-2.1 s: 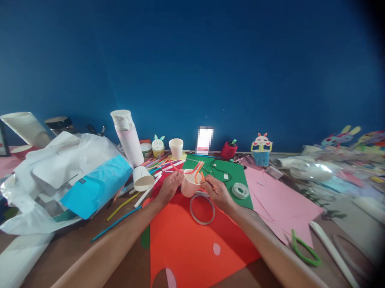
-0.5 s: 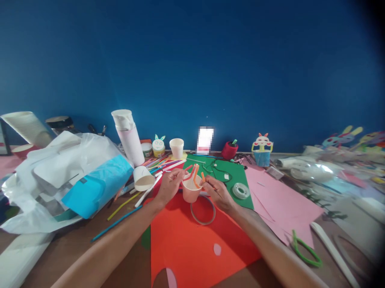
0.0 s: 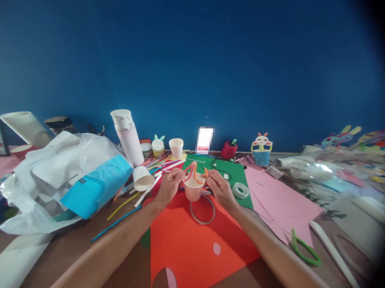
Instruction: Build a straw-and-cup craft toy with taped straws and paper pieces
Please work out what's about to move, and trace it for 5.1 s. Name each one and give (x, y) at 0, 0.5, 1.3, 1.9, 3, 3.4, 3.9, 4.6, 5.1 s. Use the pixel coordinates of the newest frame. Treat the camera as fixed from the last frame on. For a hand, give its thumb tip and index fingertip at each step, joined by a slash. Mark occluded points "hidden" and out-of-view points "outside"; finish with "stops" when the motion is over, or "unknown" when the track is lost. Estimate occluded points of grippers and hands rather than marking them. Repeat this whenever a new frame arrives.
left hand: (185, 172)/(187, 178) (184, 173)/(187, 172) (187, 174)/(186, 173) (188, 176)/(186, 175) (187, 172)/(187, 175) (186, 172)/(186, 179) (185, 170)/(184, 177) (184, 169)/(183, 175) (180, 168)/(180, 174)
right hand: (208, 178)/(201, 178) (209, 177)/(202, 179) (206, 177)/(203, 176) (207, 176)/(205, 175) (208, 174)/(208, 175) (209, 174)/(207, 177) (208, 175)/(206, 174) (209, 174)/(206, 171) (203, 184)/(202, 172)

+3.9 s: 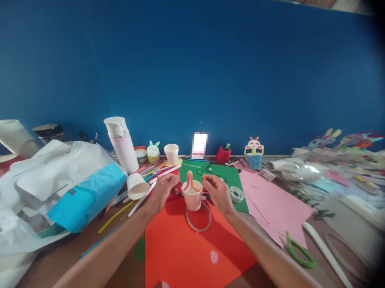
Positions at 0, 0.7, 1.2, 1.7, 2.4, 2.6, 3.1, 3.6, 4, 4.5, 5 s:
paper cup with red and orange straws: (192, 197) (192, 197) (192, 196) (194, 195) (189, 185) (178, 176) (174, 174) stops
left hand: (180, 177)/(180, 184) (179, 176)/(179, 182) (175, 174)/(175, 181) (176, 174)/(181, 176) (187, 193)/(185, 183) (177, 183)/(175, 175) (174, 180)/(170, 173) (173, 181)/(172, 174) (171, 181)/(172, 179) (167, 182)/(169, 177) (163, 185)/(168, 180)
right hand: (204, 181)/(202, 179) (204, 180)/(201, 177) (199, 190)/(197, 177) (201, 190)/(201, 170) (209, 184)/(208, 166) (207, 180)/(206, 170) (198, 189)/(196, 183) (198, 191)/(196, 185) (198, 191)/(195, 186) (199, 191)/(195, 188) (192, 209)/(190, 212)

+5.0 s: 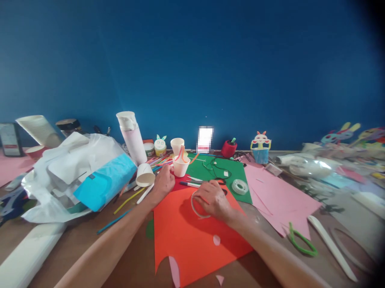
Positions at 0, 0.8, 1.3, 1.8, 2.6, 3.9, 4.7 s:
orange-red paper sheet: (199, 230) (200, 232) (202, 230) (205, 219) stops
small red paper circle: (153, 203) (153, 203) (153, 203) (153, 203) (154, 208) (192, 193) (190, 192)
left hand: (170, 176)/(174, 170) (159, 190)/(165, 192) (150, 188)/(157, 190) (155, 196)/(156, 198) (151, 200)/(149, 201) (191, 188)/(189, 189) (187, 191)/(185, 194)
right hand: (197, 196)/(195, 199) (178, 263)/(172, 236) (183, 266)/(177, 237) (186, 246)/(180, 223) (193, 211)/(190, 202) (201, 190)/(199, 194) (200, 191)/(198, 195)

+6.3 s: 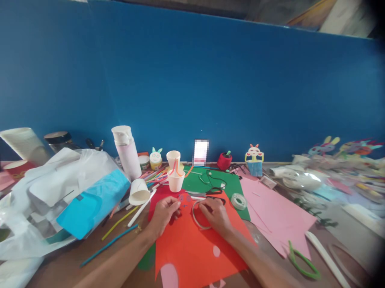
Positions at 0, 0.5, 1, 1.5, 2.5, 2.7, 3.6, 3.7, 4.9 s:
thin tape ring: (203, 214) (203, 214) (203, 214) (203, 214) (203, 214) (203, 214) (203, 215) (204, 215) (233, 186)
small red paper circle: (185, 204) (184, 203) (181, 205) (182, 211) (183, 213) (183, 212) (179, 212) stops
white marker pen: (198, 198) (198, 198) (198, 198) (198, 198) (196, 199) (197, 195) (185, 196) stops
dark blue marker cap: (182, 198) (182, 198) (182, 198) (182, 198) (182, 198) (184, 193) (170, 201) stops
left hand: (180, 202)/(179, 207) (181, 204)/(178, 207) (178, 207)/(179, 198) (177, 212)/(182, 204) (181, 215)/(184, 213) (182, 213)/(185, 213) (176, 201)/(176, 200) stops
right hand: (201, 204)/(199, 208) (203, 204)/(200, 205) (210, 198)/(206, 199) (211, 199)/(208, 199) (209, 200)/(207, 200) (212, 197)/(208, 196) (208, 204)/(207, 204) (208, 204)/(207, 205) (243, 187)/(243, 183)

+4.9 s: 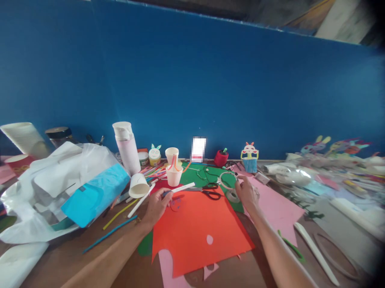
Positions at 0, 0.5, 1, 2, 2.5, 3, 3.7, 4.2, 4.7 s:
thin tape ring: (229, 181) (235, 193) (234, 190) (232, 186) stops
orange-red paper sheet: (196, 230) (196, 230) (196, 230) (196, 230) (196, 230) (201, 222) stops
white marker pen: (181, 188) (181, 189) (181, 188) (197, 203) (201, 201) (208, 195) (196, 212) (197, 214) (203, 202)
dark blue marker cap: (167, 192) (167, 192) (167, 192) (180, 207) (186, 209) (175, 203) (174, 206) (173, 209) (175, 212)
left hand: (173, 192)/(173, 194) (173, 192)/(173, 194) (173, 193)/(173, 195) (186, 208)/(186, 213) (190, 213)/(186, 217) (179, 206)/(179, 205) (173, 208)/(176, 206) (175, 212)/(179, 209) (178, 216)/(180, 215)
right hand: (238, 182)/(238, 178) (243, 191)/(240, 190) (242, 188)/(242, 186) (190, 205)/(186, 204) (196, 201)/(193, 212) (204, 196)/(199, 201) (194, 210)/(186, 202) (195, 208)/(186, 204) (195, 202)/(188, 199)

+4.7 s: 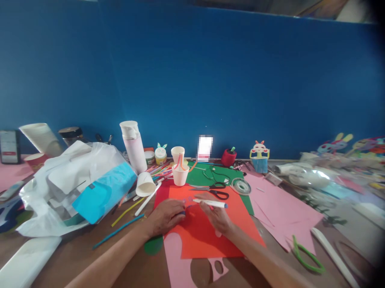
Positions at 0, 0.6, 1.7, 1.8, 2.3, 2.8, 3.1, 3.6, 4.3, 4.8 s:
white marker pen: (211, 203) (205, 205) stops
right hand: (202, 202)/(195, 200) (195, 206)/(196, 210) (194, 207)/(195, 211) (194, 207)/(195, 211) (194, 208)/(195, 212) (195, 204)/(195, 208) (194, 206)/(195, 210) (193, 207)/(192, 210) (195, 203)/(195, 207) (193, 206)/(196, 209)

